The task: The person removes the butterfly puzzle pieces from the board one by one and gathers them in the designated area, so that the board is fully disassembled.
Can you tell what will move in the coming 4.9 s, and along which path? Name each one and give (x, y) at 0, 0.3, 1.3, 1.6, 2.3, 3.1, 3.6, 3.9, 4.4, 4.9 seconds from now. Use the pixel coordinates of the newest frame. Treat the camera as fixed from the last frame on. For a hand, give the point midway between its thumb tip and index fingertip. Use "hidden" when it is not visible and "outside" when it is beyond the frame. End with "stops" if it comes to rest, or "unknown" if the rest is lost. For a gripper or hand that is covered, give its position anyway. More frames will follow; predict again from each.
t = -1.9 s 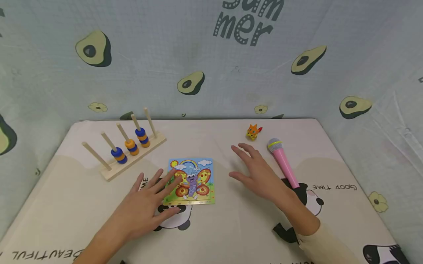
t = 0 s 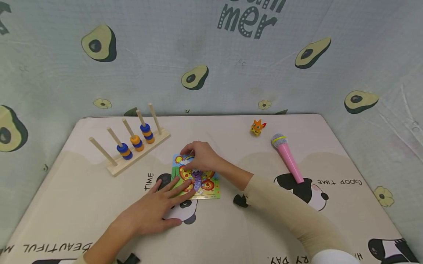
sun and cloud puzzle piece: (182, 161) (182, 161) (182, 160) (182, 160) (182, 160) (184, 158) (193, 155) (200, 153) (214, 152) (228, 154)
right hand: (179, 162) (178, 164) (179, 164) (180, 164) (181, 162) (183, 160) (194, 156) (200, 155) (214, 154) (227, 154)

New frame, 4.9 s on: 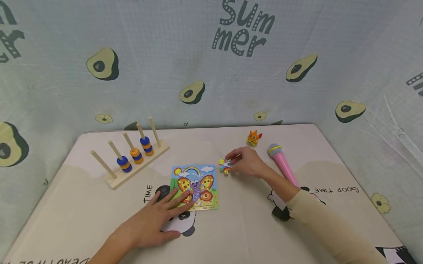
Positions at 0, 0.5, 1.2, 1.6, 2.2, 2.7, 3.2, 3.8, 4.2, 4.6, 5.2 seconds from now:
right hand: (225, 165) (227, 168) (227, 169) (227, 169) (223, 166) (207, 168) (195, 172) (189, 174) stops

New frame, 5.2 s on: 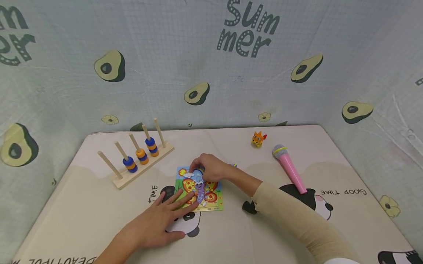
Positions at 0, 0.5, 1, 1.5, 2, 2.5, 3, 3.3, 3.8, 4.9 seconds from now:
rainbow puzzle piece: (197, 172) (197, 173) (198, 172) (198, 172) (197, 172) (197, 172) (197, 171) (200, 170) (212, 169) (238, 166)
right hand: (195, 176) (194, 175) (194, 174) (195, 175) (194, 175) (194, 175) (194, 174) (196, 172) (209, 171) (236, 168)

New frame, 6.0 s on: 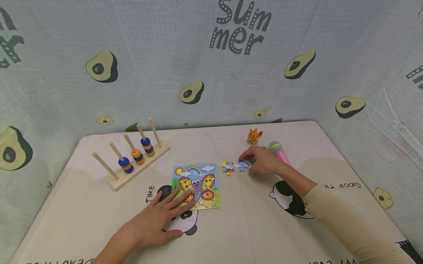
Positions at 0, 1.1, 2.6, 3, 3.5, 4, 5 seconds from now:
right hand: (242, 165) (242, 165) (214, 167) (204, 171) (201, 174) stops

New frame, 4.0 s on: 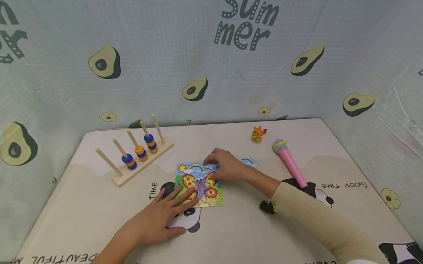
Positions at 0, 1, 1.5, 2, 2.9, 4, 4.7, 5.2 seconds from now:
cloud and wingtip puzzle piece: (212, 169) (211, 168) (211, 167) (211, 167) (214, 166) (246, 166) (261, 163) (264, 162)
right hand: (204, 171) (204, 172) (205, 172) (206, 170) (211, 169) (241, 167) (258, 163) (261, 162)

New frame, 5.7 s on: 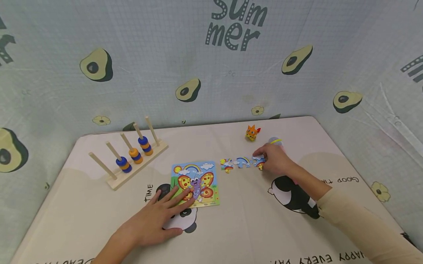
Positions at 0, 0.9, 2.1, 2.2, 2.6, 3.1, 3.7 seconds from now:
right hand: (256, 161) (256, 162) (207, 173) (203, 175) (187, 180) (178, 185) (176, 186)

